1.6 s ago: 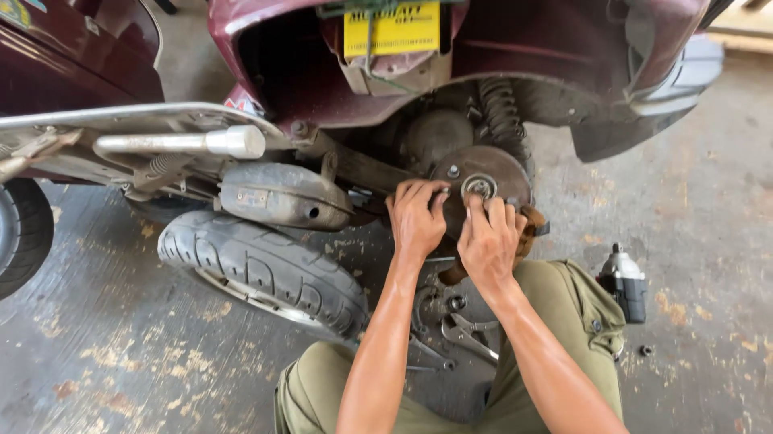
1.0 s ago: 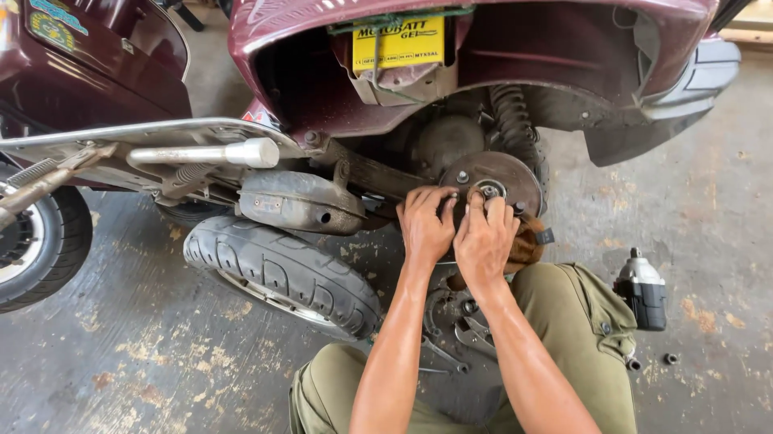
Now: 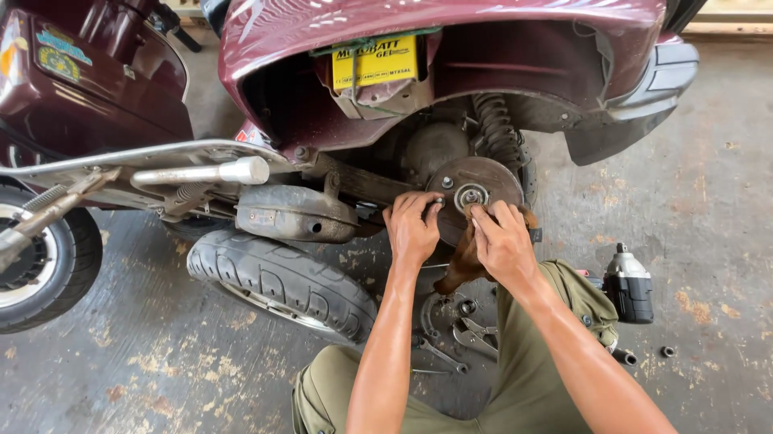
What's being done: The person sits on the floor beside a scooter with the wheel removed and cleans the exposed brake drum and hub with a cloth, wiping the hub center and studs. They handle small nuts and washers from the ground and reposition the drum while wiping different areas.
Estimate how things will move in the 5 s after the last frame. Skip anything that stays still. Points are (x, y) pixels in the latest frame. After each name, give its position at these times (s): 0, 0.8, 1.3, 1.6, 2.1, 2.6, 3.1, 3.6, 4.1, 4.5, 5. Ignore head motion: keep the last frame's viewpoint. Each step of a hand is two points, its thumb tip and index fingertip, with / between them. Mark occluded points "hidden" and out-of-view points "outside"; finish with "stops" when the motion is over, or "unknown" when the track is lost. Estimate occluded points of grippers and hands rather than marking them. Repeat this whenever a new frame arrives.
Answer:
brown cloth rag: (469, 259) (513, 234) (480, 268) (527, 233) (513, 240) (465, 269) (458, 267) (457, 266) (462, 269) (466, 258) (483, 247)
right hand: (475, 222)/(472, 210) (455, 207)/(451, 188) (511, 239)/(507, 229) (457, 210)/(460, 195) (456, 210)/(456, 200) (465, 212)/(460, 205) (463, 211)/(453, 200) (466, 217)/(456, 201) (458, 213)/(451, 203) (469, 206)/(462, 204) (491, 191)/(476, 195)

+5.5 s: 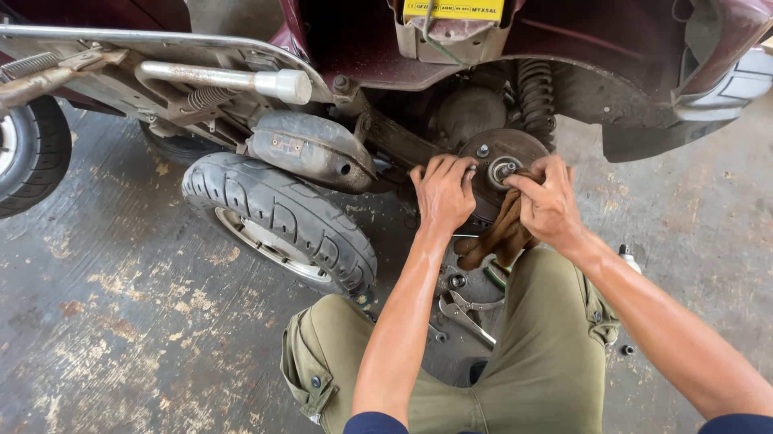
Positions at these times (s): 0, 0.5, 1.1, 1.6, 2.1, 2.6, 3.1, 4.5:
brown cloth rag: (502, 233) (491, 241) (506, 234) (521, 217) (521, 216) (521, 220) (516, 229) (523, 218)
right hand: (524, 181)/(509, 183) (508, 190)/(498, 179) (521, 173)/(516, 181) (568, 170)/(561, 160) (531, 179)/(552, 165) (538, 159)/(544, 148) (524, 169)/(518, 161) (521, 172)/(507, 159)

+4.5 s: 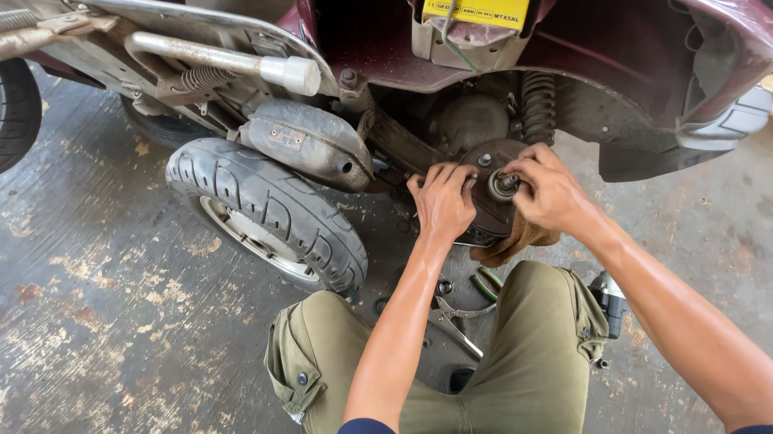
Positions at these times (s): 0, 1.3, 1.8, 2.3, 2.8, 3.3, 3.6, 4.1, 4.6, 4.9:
brown cloth rag: (519, 236) (527, 224) (527, 224) (505, 241) (502, 241) (498, 248) (499, 243) (503, 246) (497, 246) (510, 244)
right hand: (520, 191)/(508, 176) (509, 191)/(497, 184) (509, 190)/(499, 183) (520, 189)/(515, 168) (522, 193)/(524, 172) (507, 193)/(498, 180) (526, 193)/(517, 173) (513, 194)/(513, 188) (508, 199)/(505, 193) (552, 223)/(547, 217)

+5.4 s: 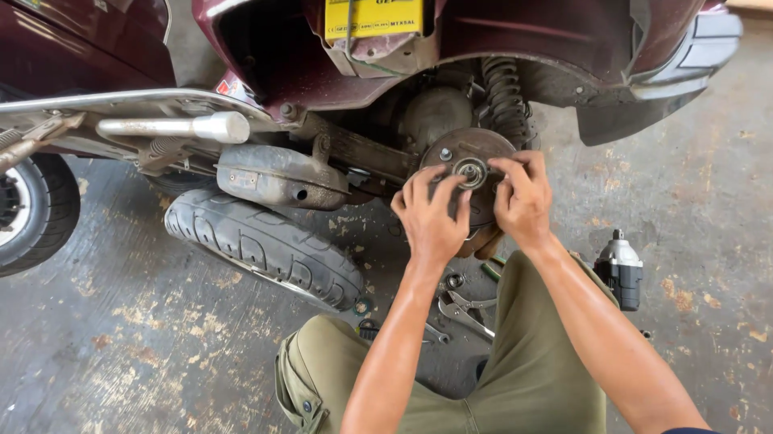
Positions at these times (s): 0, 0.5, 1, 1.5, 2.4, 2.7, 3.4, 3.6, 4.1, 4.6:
brown cloth rag: (486, 241) (499, 237) (512, 236) (507, 236) (504, 238) (505, 238) (509, 236) stops
left hand: (469, 190)/(464, 178) (480, 181)/(478, 186) (492, 183)/(487, 188) (490, 188)/(485, 186) (487, 176)/(481, 178) (489, 156)/(484, 156) (485, 187)/(483, 178) (482, 183)/(478, 179) (484, 164)/(479, 159) (484, 229)/(485, 222)
right hand: (509, 178)/(491, 164) (516, 172)/(498, 163) (524, 170)/(508, 162) (521, 171)/(507, 163) (512, 171)/(501, 162) stops

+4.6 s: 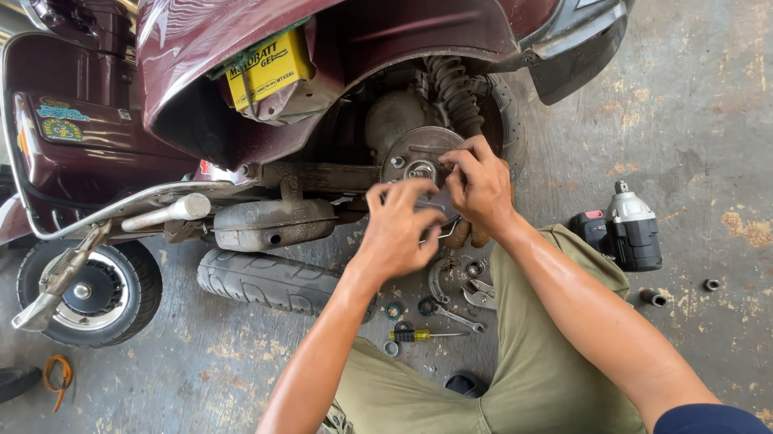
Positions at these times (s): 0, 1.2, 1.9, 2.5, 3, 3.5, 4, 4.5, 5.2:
left hand: (436, 231)/(437, 223) (425, 157)/(417, 157) (434, 180)/(434, 176) (435, 182)/(433, 182) (439, 178)/(438, 173) (440, 176)/(438, 176) (435, 170)/(437, 174) (436, 172)/(433, 178) (424, 210)/(388, 181)
right hand: (457, 164)/(441, 161) (460, 163)/(446, 160) (458, 162)/(445, 159) (459, 164)/(445, 160) (459, 164)/(445, 160) (460, 163)/(444, 160) (459, 163)/(443, 160) (459, 162)/(444, 159) (441, 157)/(425, 149)

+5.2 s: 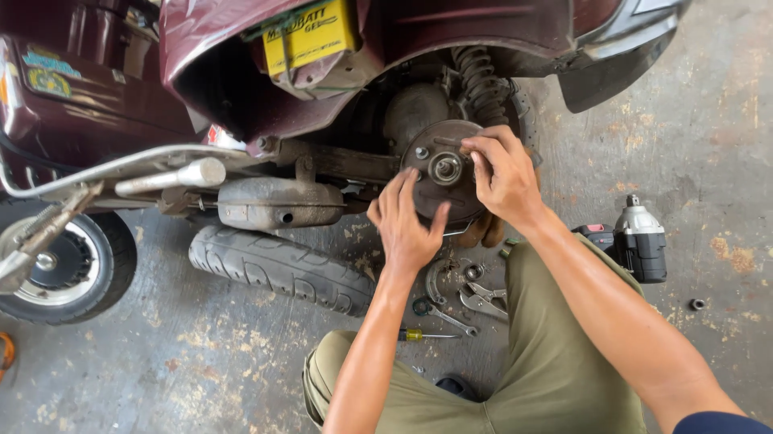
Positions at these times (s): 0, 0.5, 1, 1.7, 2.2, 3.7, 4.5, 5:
brown cloth rag: (482, 230) (463, 231) (461, 234) (462, 235) (471, 232) (435, 263) (492, 215) (468, 237)
left hand: (451, 202)/(417, 170) (454, 185)/(423, 158) (459, 186)/(428, 157) (460, 186)/(429, 158) (459, 185)/(424, 163) (422, 241)/(427, 235) (439, 199)/(398, 173) (453, 197)/(410, 171)
right hand: (475, 150)/(461, 141) (450, 174)/(447, 172) (453, 170)/(451, 168) (458, 171)/(451, 171) (469, 173)/(461, 175) (458, 261)/(466, 248) (503, 171)/(510, 164) (465, 177)/(455, 159)

